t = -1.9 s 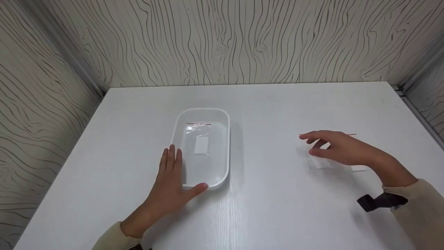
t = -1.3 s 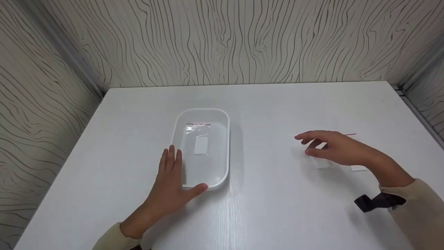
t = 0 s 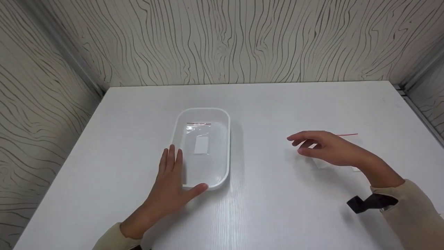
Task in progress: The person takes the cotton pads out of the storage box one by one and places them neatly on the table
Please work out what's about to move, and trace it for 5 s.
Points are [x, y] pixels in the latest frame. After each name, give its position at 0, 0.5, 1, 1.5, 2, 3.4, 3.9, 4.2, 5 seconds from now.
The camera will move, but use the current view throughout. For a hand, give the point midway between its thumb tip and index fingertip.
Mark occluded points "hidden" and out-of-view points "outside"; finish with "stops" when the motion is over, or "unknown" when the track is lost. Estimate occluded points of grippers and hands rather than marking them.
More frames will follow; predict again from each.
right hand: [298, 153] [295, 153] [295, 150] [294, 148] [290, 146] [276, 142] [269, 141] [266, 141] [253, 141]

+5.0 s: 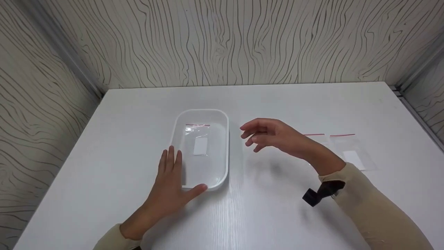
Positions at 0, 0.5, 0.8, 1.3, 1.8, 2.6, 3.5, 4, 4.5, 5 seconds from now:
right hand: [252, 141] [241, 139] [236, 139] [227, 136] [221, 132] [207, 125] [195, 125] [191, 125] [195, 128] [196, 135]

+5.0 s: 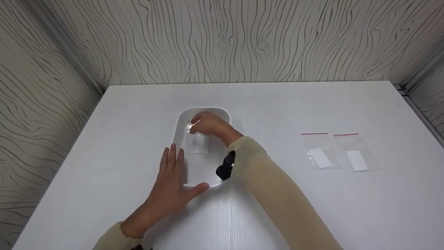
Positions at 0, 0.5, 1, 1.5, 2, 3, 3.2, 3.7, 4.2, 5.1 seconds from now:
cotton pad in clear zip bag: [198, 139] [198, 140] [199, 140] [197, 139] [196, 140] [196, 141] [195, 141] [194, 139] [195, 138] [189, 139]
right hand: [198, 133] [200, 139] [204, 139] [204, 137] [203, 139] [209, 144] [208, 145] [204, 140] [203, 134] [195, 137]

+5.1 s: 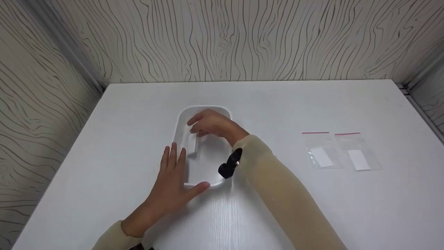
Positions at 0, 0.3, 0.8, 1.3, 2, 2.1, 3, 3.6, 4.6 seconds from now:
cotton pad in clear zip bag: [190, 138] [191, 147] [191, 146] [192, 140] [197, 134] [198, 133] [206, 130] [210, 133] [228, 136]
right hand: [195, 135] [192, 149] [197, 149] [198, 143] [201, 139] [202, 138] [209, 137] [213, 140] [232, 143]

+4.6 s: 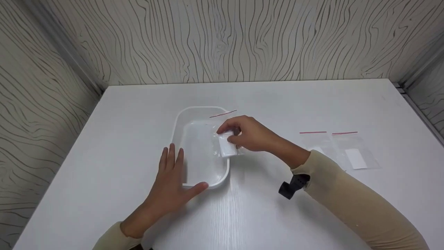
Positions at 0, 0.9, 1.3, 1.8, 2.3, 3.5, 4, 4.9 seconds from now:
cotton pad in clear zip bag: [226, 137] [249, 139] [259, 141] [267, 143] [274, 148] [283, 150] [279, 150] [279, 150]
right hand: [230, 143] [253, 146] [263, 147] [270, 150] [277, 155] [290, 155] [296, 153] [310, 133]

